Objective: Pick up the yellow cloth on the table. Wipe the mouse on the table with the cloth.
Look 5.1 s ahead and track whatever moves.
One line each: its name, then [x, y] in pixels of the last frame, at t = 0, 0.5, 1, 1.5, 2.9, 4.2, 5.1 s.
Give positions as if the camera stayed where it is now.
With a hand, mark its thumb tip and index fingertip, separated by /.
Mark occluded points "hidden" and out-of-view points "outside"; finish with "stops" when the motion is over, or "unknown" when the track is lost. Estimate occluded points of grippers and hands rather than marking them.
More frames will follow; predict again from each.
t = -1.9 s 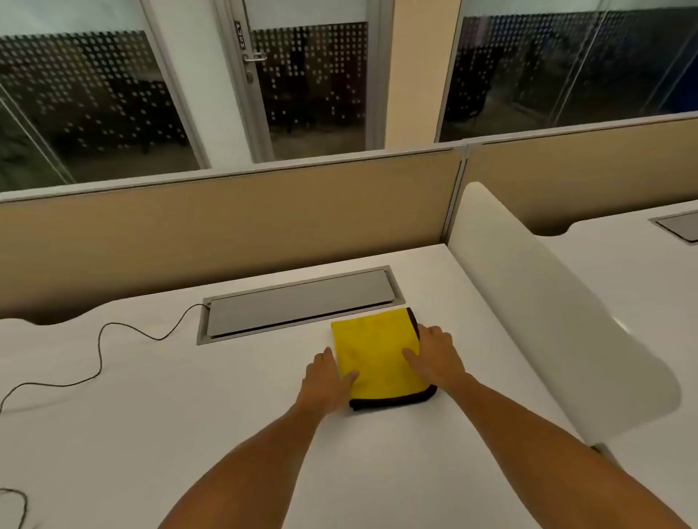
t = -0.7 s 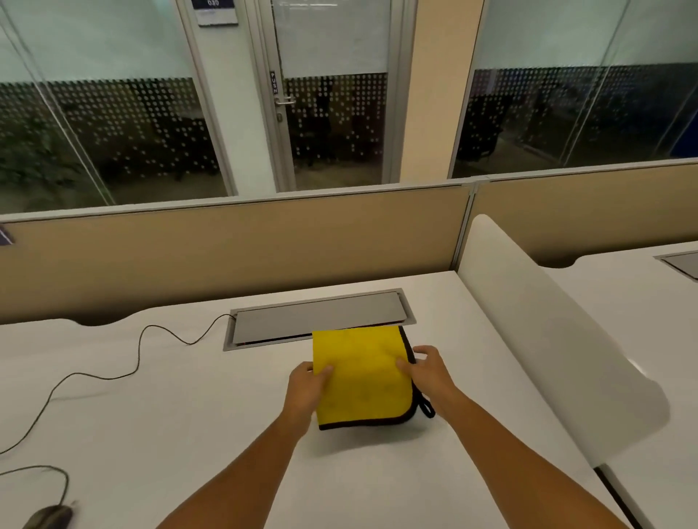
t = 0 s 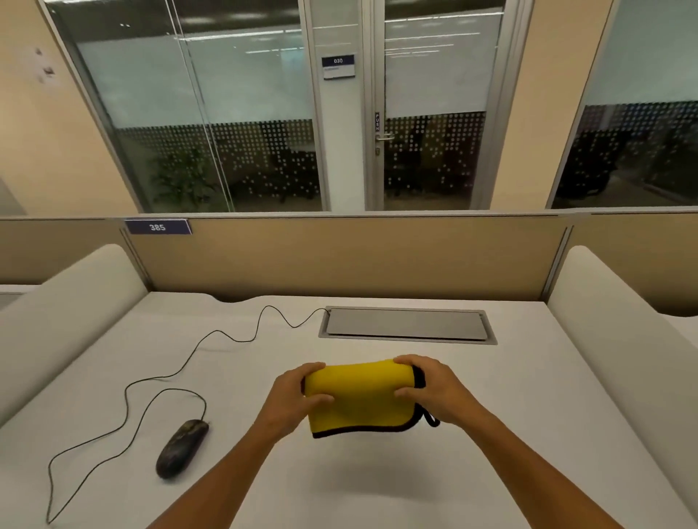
yellow cloth with black trim: [363, 397] [273, 411] [220, 460] [240, 460] [226, 430] [203, 454] [210, 424]
left hand: [335, 395]/[325, 363] [240, 383]/[243, 381] [206, 412]/[211, 410] [179, 469]/[147, 451] [185, 466]/[164, 456] [183, 471]/[165, 457] [186, 465]/[165, 456]
right hand: [395, 389]/[396, 357] [303, 402]/[316, 394] [199, 444]/[212, 430] [230, 444]/[238, 436] [205, 430]/[203, 415] [180, 458]/[166, 457] [198, 401]/[203, 386]

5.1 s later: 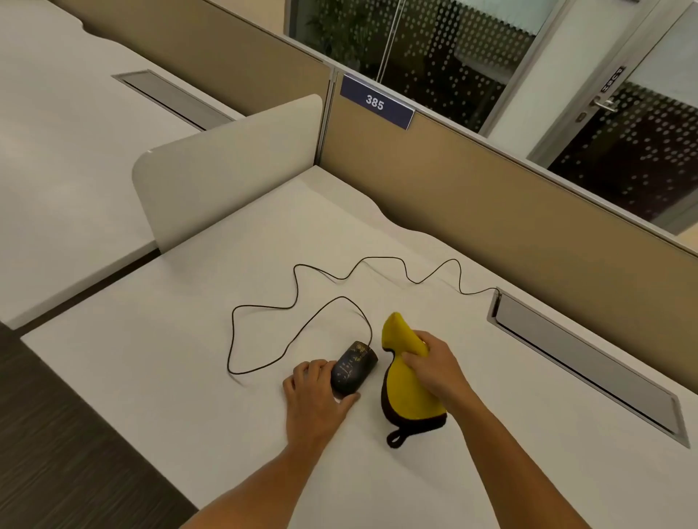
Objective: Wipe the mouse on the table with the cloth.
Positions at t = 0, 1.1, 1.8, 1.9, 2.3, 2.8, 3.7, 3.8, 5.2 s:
yellow cloth with black trim: [408, 378] [375, 355] [364, 368] [365, 370] [364, 387] [398, 384] [393, 357] [387, 350] [358, 388]
left hand: [360, 395]/[335, 369] [359, 394]/[334, 371] [356, 393]/[333, 370] [357, 391]/[334, 369] [352, 390]/[337, 365] [358, 395]/[334, 373] [360, 395]/[333, 372] [359, 395]/[334, 371] [347, 398]/[331, 384]
right hand: [404, 348]/[405, 331] [374, 351]/[366, 337] [368, 371]/[355, 358] [367, 372]/[353, 357] [364, 385]/[343, 364] [406, 362]/[396, 358] [384, 333]/[393, 321] [378, 328]/[382, 315] [343, 363]/[340, 351]

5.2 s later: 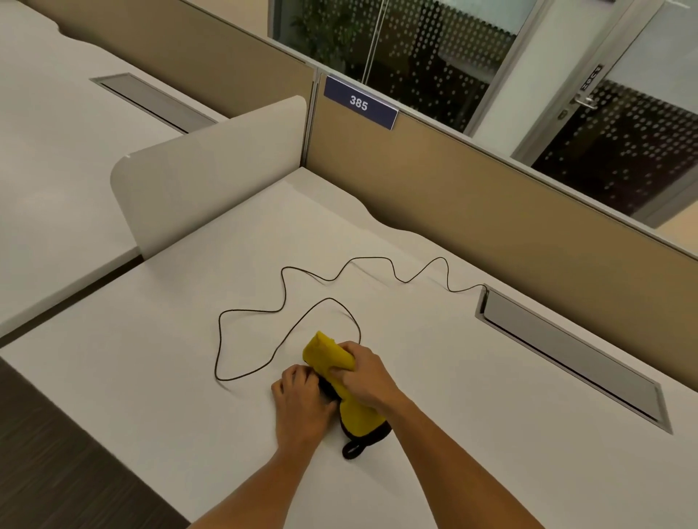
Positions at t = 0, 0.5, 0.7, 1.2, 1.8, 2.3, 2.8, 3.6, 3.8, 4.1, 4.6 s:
yellow cloth with black trim: [348, 389] [351, 410] [381, 397] [403, 376] [385, 380] [380, 375] [377, 396] [399, 385] [399, 385] [400, 374] [401, 364]
right hand: [332, 366]/[329, 353] [338, 382]/[341, 368] [382, 370]/[375, 366] [396, 345]/[397, 317] [361, 358]/[352, 346] [356, 355]/[344, 348] [341, 368]/[333, 360] [366, 337]/[367, 336] [353, 346]/[358, 349] [366, 344]/[364, 344] [353, 344]/[351, 344]

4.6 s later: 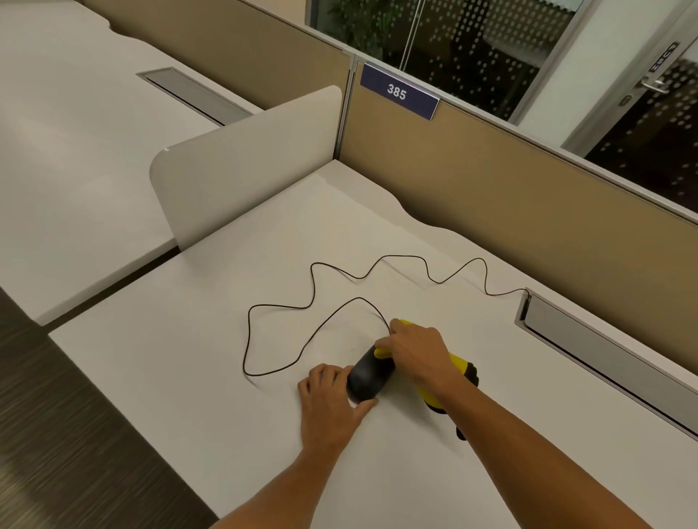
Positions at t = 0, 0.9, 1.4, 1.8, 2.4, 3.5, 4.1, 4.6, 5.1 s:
yellow cloth with black trim: [432, 371] [432, 367] [432, 401] [426, 397] [431, 382] [428, 390] [429, 388] [424, 404] [413, 431]
right hand: [381, 347]/[379, 347] [400, 348]/[388, 345] [397, 358]/[389, 353] [403, 353]/[392, 349] [402, 349]/[389, 341] [398, 361]/[389, 354] [408, 358]/[399, 342] [399, 368]/[392, 366] [387, 403]/[371, 388]

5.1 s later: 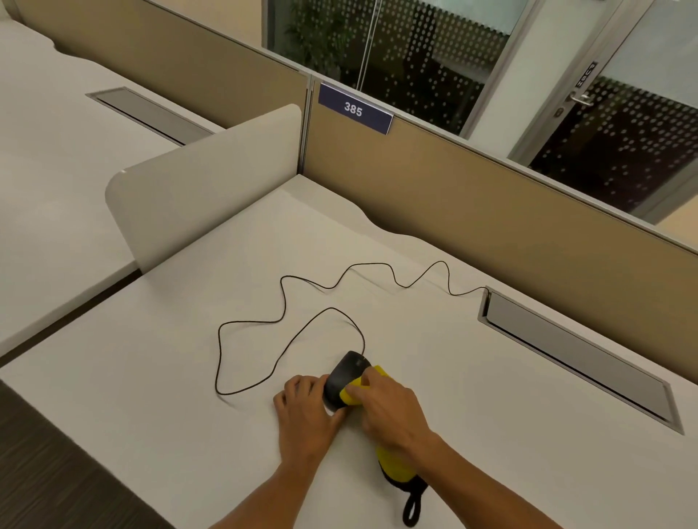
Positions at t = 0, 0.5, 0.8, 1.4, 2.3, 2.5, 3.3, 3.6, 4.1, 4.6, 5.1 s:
yellow cloth with black trim: [389, 432] [384, 404] [401, 404] [379, 380] [408, 414] [401, 397] [392, 394] [401, 395] [414, 409] [406, 392] [403, 400]
left hand: [348, 406]/[329, 386] [331, 406]/[326, 390] [351, 406]/[328, 387] stops
right hand: [363, 407]/[347, 394] [353, 423]/[350, 417] [382, 371]/[366, 362] [357, 359]/[346, 352] [395, 366]/[385, 353] [389, 349]/[385, 336] [374, 365]/[360, 348] [369, 398]/[365, 370] [396, 412]/[388, 388] [378, 398]/[370, 381] [392, 375]/[374, 352]

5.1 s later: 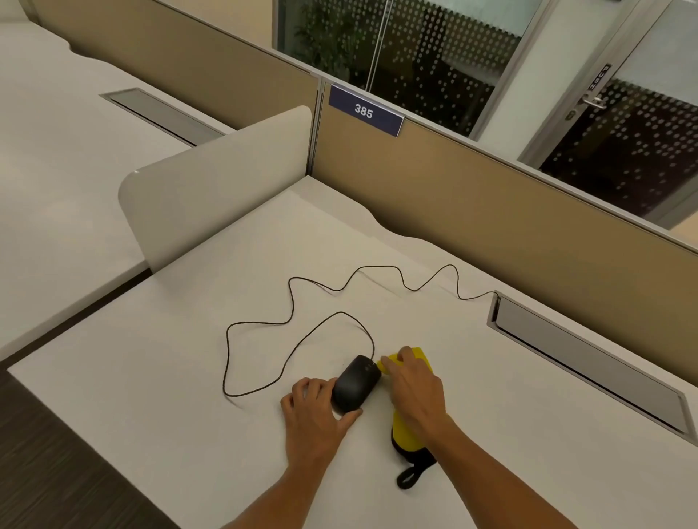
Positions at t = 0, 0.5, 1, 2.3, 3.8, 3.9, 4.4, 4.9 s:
yellow cloth with black trim: [411, 406] [426, 402] [408, 402] [375, 397] [410, 397] [409, 398] [399, 410] [414, 432]
right hand: [400, 379]/[382, 356] [402, 403]/[396, 396] [385, 373]/[378, 366] [349, 402]/[337, 386] [385, 369]/[377, 362] [383, 369]/[376, 363] [380, 377]/[374, 378] [404, 374]/[402, 359]

